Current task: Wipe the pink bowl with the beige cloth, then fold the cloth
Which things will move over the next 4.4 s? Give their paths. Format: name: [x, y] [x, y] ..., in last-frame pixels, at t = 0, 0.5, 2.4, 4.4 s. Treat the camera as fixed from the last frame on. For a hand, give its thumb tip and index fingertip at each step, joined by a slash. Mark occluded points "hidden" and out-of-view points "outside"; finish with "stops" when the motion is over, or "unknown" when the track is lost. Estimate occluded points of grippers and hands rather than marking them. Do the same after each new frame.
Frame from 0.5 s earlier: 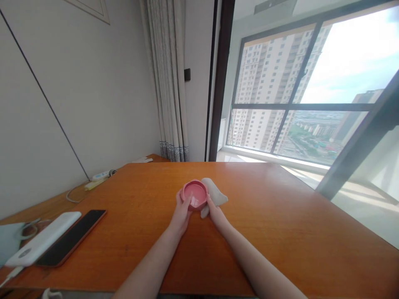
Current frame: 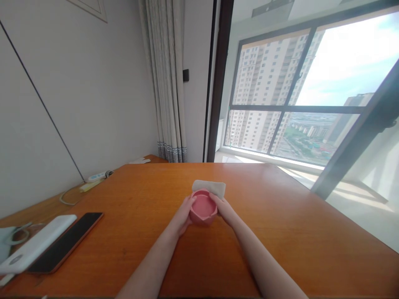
pink bowl: [203, 207] [192, 196] [208, 201] [205, 204]
left hand: [196, 196]/[199, 194] [188, 193]/[188, 190] [195, 196]/[200, 196] [201, 200]/[198, 195]
right hand: [209, 194]/[206, 193] [205, 198]/[203, 182] [215, 193]/[211, 189] unknown

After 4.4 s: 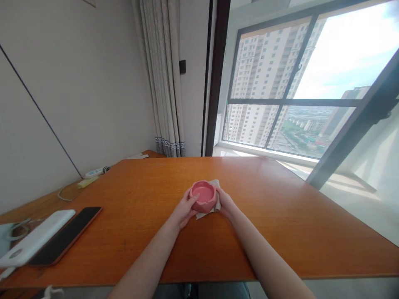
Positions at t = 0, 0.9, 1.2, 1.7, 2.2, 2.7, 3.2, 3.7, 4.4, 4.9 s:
pink bowl: [203, 196] [197, 191] [207, 195] [205, 200] [203, 193] [202, 190] [199, 192] [190, 189] [235, 184] [247, 187]
beige cloth: hidden [205, 206] [210, 215] [209, 220] [207, 210] [206, 207] [199, 205] [192, 204] stops
left hand: [199, 192]/[196, 187] [186, 185]/[196, 185] [199, 193]/[201, 190] [196, 191]/[199, 191] [190, 187]/[197, 191] [199, 193]/[194, 189] [191, 187]/[192, 187] [185, 186]/[184, 188] [206, 206]/[207, 205] [206, 208]/[208, 209]

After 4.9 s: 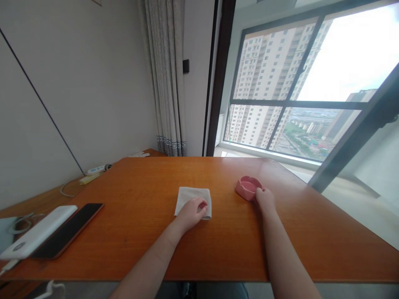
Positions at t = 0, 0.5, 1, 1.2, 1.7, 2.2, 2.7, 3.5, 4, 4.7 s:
beige cloth: [193, 202] [193, 202] [193, 202] [193, 202] [213, 205] [211, 204] [203, 206] [197, 203] stops
left hand: [208, 207]/[209, 208] [209, 214]/[211, 213] [209, 213]/[210, 212] [209, 212]/[210, 212] [199, 198]/[200, 196] [199, 205]/[195, 203] [190, 189]/[190, 196] [169, 218]/[175, 215] [169, 208]/[174, 209] [163, 217]/[172, 215]
right hand: [259, 190]/[254, 193] [260, 189]/[258, 191] [236, 182]/[236, 186] [210, 196]/[214, 204] [225, 198]/[225, 200] [202, 219]/[201, 206] [215, 195]/[216, 199] [233, 217]/[226, 213] [234, 208]/[230, 209] [236, 214]/[232, 217]

